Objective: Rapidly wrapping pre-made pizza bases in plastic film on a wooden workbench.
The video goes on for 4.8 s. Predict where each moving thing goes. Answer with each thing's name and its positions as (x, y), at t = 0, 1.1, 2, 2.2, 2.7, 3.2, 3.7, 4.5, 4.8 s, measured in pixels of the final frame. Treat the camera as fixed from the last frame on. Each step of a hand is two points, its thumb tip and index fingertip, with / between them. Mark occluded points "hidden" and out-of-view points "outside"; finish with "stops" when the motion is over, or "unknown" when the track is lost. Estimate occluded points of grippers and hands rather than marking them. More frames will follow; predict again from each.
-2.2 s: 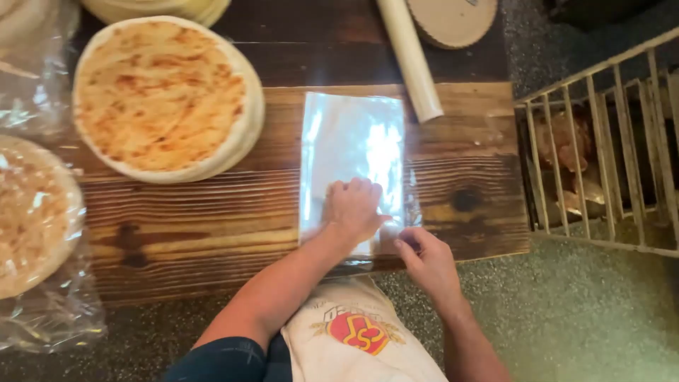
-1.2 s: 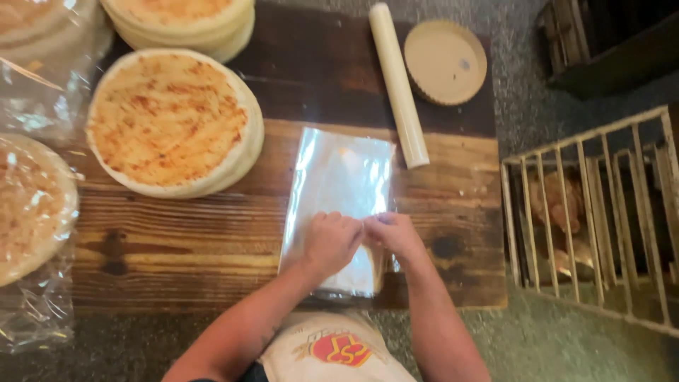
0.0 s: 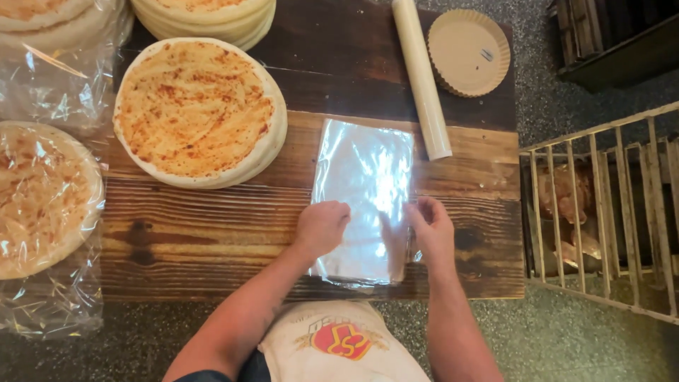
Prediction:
pizza base with dark sauce specks: (194, 109) (194, 109) (194, 109) (194, 109) (194, 109) (194, 111) (414, 140) (330, 257) (326, 246)
clear plastic bag: (363, 202) (254, 138) (362, 154) (349, 202) (356, 157) (336, 213) (332, 237) (346, 150) (340, 186)
left hand: (348, 217)/(346, 217) (227, 145)/(234, 153) (383, 180)/(387, 177) (352, 187)/(369, 180) (306, 175)/(293, 184) (333, 241)/(336, 241) (349, 207)/(358, 184) (294, 190)/(294, 189) (263, 241)/(255, 240)
right hand: (405, 208)/(415, 201) (322, 240)/(326, 206) (389, 260)/(460, 216) (404, 182)/(407, 187) (419, 232)/(425, 229) (248, 109)/(270, 73) (480, 209)/(516, 134) (396, 213)/(402, 216) (391, 270)/(392, 270)

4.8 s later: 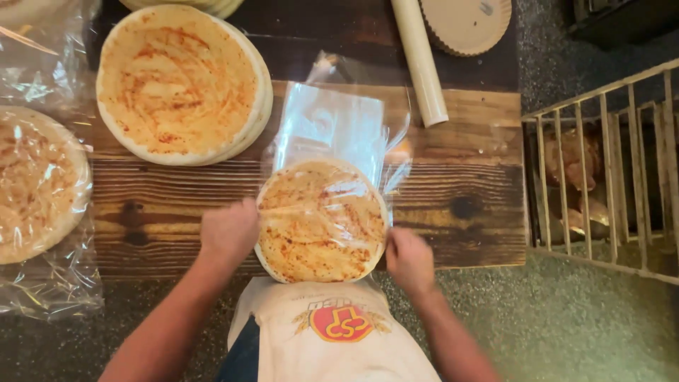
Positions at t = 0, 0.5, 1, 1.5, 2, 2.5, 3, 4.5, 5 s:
pizza base with dark sauce specks: (321, 221) (265, 167) outside (8, 170) (4, 177) stops
clear plastic bag: (334, 159) (281, 184) outside (22, 207) (17, 213) stops
clear plastic bag: hidden hidden hidden hidden (322, 168) (330, 170) (330, 161) (300, 141) (313, 125)
left hand: (255, 217)/(247, 217) outside outside (54, 238)/(6, 212) (342, 216)/(337, 194) (352, 199)/(348, 193) (353, 193)/(343, 189) (339, 128)/(346, 118) (301, 176)/(318, 164)
right hand: (388, 242)/(389, 241) (510, 223)/(535, 185) (54, 233)/(42, 214) (109, 275)/(113, 267) (355, 218)/(355, 214) (398, 212)/(397, 207) (355, 188)/(352, 186) (404, 173)/(400, 180) (386, 191)/(392, 198)

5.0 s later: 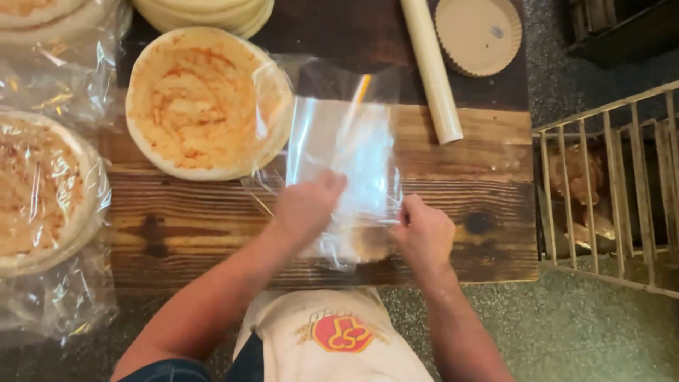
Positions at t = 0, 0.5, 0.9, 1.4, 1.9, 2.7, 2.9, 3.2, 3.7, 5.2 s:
pizza base with swirled sauce: (206, 103) (206, 103) (206, 103) (199, 113) (408, 202) (336, 245) (334, 240) (354, 209) (107, 141) (28, 177)
clear plastic bag: (334, 149) (347, 168) (334, 197) (337, 193) (330, 140) (342, 139) (348, 169) (347, 226) (145, 80) (42, 212)
left hand: (322, 197)/(338, 186) (327, 215)/(328, 218) (333, 237)/(339, 229) (333, 227)/(333, 229) (340, 192)/(348, 191) (294, 177)/(295, 176) (271, 218)/(268, 216) (249, 248)/(252, 245) outside (291, 238)/(287, 214)
right hand: (403, 213)/(409, 220) (383, 248)/(394, 224) (245, 85)/(257, 56) (229, 92)/(238, 75) (455, 242)/(470, 165) (407, 226)/(413, 229) (396, 265)/(401, 268) (453, 304)/(456, 286) outside (335, 229)/(336, 222)

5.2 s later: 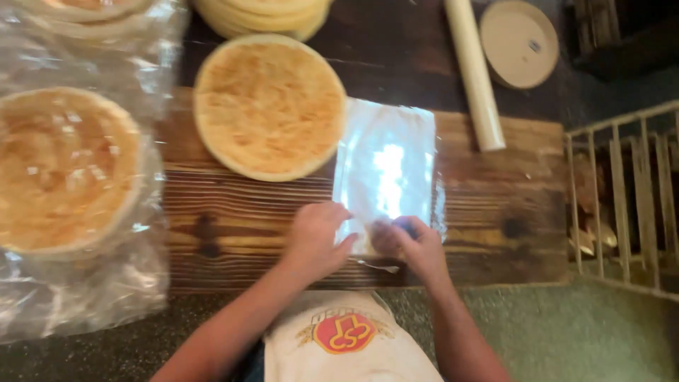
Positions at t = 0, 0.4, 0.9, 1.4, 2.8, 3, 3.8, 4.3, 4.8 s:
pale lightly sauced pizza base: (269, 106) (269, 106) (269, 106) (269, 106) (269, 106) (269, 106) (269, 106) (269, 106) (252, 116)
clear plastic bag: (387, 175) (392, 178) (398, 175) (400, 170) (388, 185) (416, 217) (412, 132) (403, 163) (380, 172)
left hand: (348, 239)/(346, 215) (409, 211)/(408, 206) (418, 203)/(414, 203) (423, 186)/(410, 190) (420, 150)/(419, 145) (466, 186)/(472, 180) (369, 180)/(372, 180) (396, 215)/(395, 212) (395, 210)/(392, 213)
right hand: (388, 231)/(387, 224) (458, 244)/(456, 240) (434, 191)/(430, 191) (406, 186)/(419, 197) (451, 207)/(450, 212) (459, 234)/(499, 209) (472, 204)/(479, 201) (331, 91)/(339, 55) (278, 68)/(291, 42)

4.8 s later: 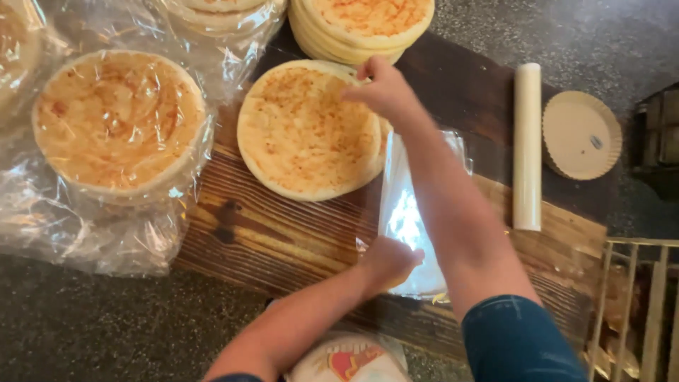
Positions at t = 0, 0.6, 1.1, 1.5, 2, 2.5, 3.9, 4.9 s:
pale lightly sauced pizza base: (310, 129) (337, 108) (446, 363) (393, 284) (388, 268) (405, 215) (127, 124) (127, 124)
clear plastic bag: (408, 218) (421, 229) (430, 204) (429, 190) (399, 233) (408, 192) (137, 169) (137, 169)
stack of clear plastic bags: (419, 218) (419, 218) (419, 218) (419, 218) (419, 218) (419, 218) (426, 213) (457, 191)
left hand: (412, 260)/(409, 261) (415, 248)/(424, 249) (432, 248)/(426, 250) (403, 240)/(403, 239) (323, 279)/(320, 278) (228, 116)/(241, 154) (355, 234)/(348, 214) (460, 251)/(457, 238)
right hand: (348, 96)/(366, 77) (423, 147)/(444, 104) outside/(494, 369) (457, 318)/(505, 318) (442, 367)/(443, 370) (598, 268)/(574, 254) (458, 259)/(485, 253) (480, 295)/(486, 284)

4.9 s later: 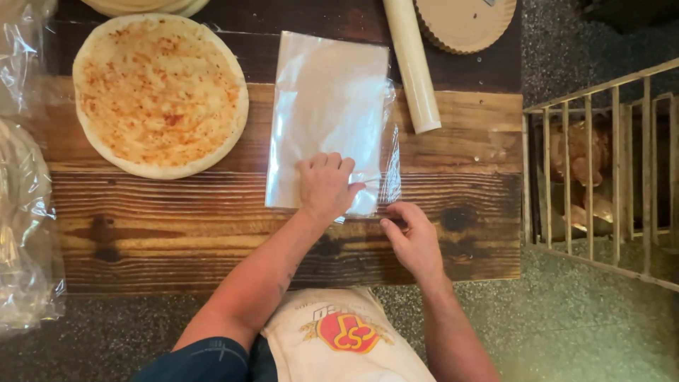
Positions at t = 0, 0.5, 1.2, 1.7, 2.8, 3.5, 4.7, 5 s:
clear plastic bag: (333, 125) (332, 126) (326, 125) (309, 112) (231, 31) (329, 112) (330, 128) (317, 121)
left hand: (358, 184)/(348, 172) (354, 174)/(347, 171) (344, 169)/(341, 170) (267, 110)/(270, 113) (293, 101)/(298, 111) (303, 193)/(301, 177) (290, 172)/(292, 171) (296, 193)/(299, 187)
right hand: (380, 224)/(384, 210) (377, 195)/(380, 186) (347, 150)/(351, 151) (275, 136)/(296, 145) (311, 119)/(312, 123) (333, 192)/(335, 184) (345, 206)/(366, 181) (188, 79)/(181, 38)

